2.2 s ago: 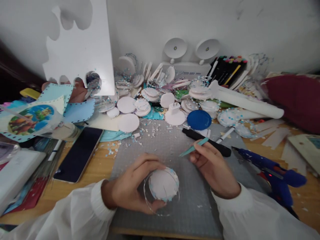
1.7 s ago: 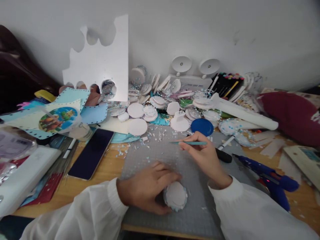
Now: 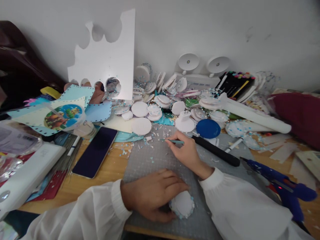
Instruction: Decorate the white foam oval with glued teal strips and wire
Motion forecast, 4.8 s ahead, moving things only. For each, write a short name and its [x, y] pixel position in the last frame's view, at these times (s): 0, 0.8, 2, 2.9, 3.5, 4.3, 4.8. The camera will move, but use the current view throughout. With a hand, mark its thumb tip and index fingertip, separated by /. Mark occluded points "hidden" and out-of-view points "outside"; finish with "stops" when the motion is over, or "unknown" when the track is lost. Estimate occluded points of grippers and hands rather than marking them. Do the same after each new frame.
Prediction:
white foam oval with wire and teal trim: [182, 204] [183, 204] [180, 197] stops
teal tweezers: [175, 141] [175, 141] [179, 143] [198, 153] [196, 167] [200, 166] [200, 170]
tiny white decorative piece: hidden hidden hidden [178, 154] [177, 173] [173, 166] [177, 175]
left hand: [178, 220]/[192, 190] [179, 217]/[191, 201] [166, 179]/[176, 176] [167, 171]/[173, 166] [176, 175]/[180, 172] [172, 165]/[172, 169] [179, 179]/[177, 181]
right hand: [168, 140]/[170, 143] [167, 142]/[169, 143] [171, 142]/[173, 143] [194, 151]/[200, 154] [195, 166]/[201, 169] [199, 165]/[204, 168] [196, 169]/[203, 171]

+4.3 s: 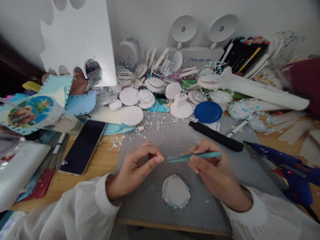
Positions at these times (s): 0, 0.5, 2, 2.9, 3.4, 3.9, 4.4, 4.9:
teal tweezers: [194, 157] [194, 162] [159, 170] [129, 196] [143, 205] [150, 193] [152, 191] [152, 192]
blue hot glue gun: [286, 165] [286, 165] [286, 165] [286, 165] [306, 156] outside [211, 148] [207, 151]
tiny white decorative piece: [163, 159] [167, 169] [156, 159] [148, 155] [157, 165] [159, 159] [161, 159] [162, 160]
left hand: [162, 158]/[162, 162] [170, 173]/[167, 175] [165, 179]/[147, 188] [146, 175]/[135, 181] [157, 187]/[145, 193] [159, 175]/[143, 179] [162, 176]/[144, 177] [162, 176]/[143, 177]
right hand: [192, 157]/[199, 159] [189, 162]/[197, 162] [165, 210]/[155, 222] [182, 178]/[185, 186] unknown

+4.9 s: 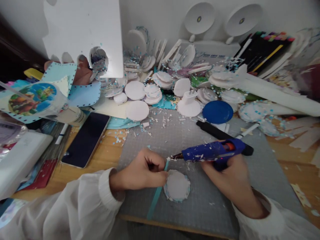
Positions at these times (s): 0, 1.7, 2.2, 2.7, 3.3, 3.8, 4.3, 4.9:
white foam oval with wire and teal trim: [177, 186] [177, 186] [177, 186] [177, 186] [183, 179] [186, 182] stops
teal tweezers: [158, 191] [163, 189] [168, 186] [206, 175] [257, 157] [256, 170] stops
blue hot glue gun: [214, 151] [308, 178] stops
tiny white decorative piece: [169, 159] [167, 153] [161, 147] [180, 152] [207, 159] [204, 172] stops
left hand: [169, 175]/[148, 174] [170, 168]/[148, 172] [167, 159]/[146, 167] [170, 157]/[168, 173] [178, 195]/[186, 165] [178, 197]/[190, 167] stops
right hand: [203, 157]/[210, 157] [278, 178]/[303, 184] [191, 179]/[181, 174] [192, 165]/[184, 167] [243, 153]/[250, 156] [232, 169]/[242, 168] [229, 170]/[241, 170] [230, 171]/[240, 169]

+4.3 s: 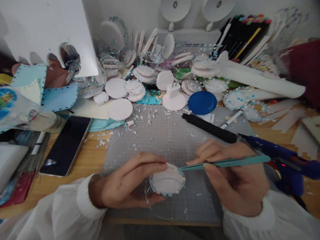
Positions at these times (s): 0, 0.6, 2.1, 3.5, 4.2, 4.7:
teal tweezers: [226, 163] [225, 162] [197, 152] [183, 161] stops
left hand: [159, 197]/[168, 167] [161, 197]/[168, 167] [159, 203]/[167, 174] [151, 182]/[154, 168] [155, 174]/[155, 167] [153, 173]/[152, 171]
right hand: [204, 163]/[211, 163] [205, 164]/[210, 162] [194, 151]/[194, 152] [181, 166]/[181, 161] [180, 162]/[181, 161] [178, 164]/[180, 161]

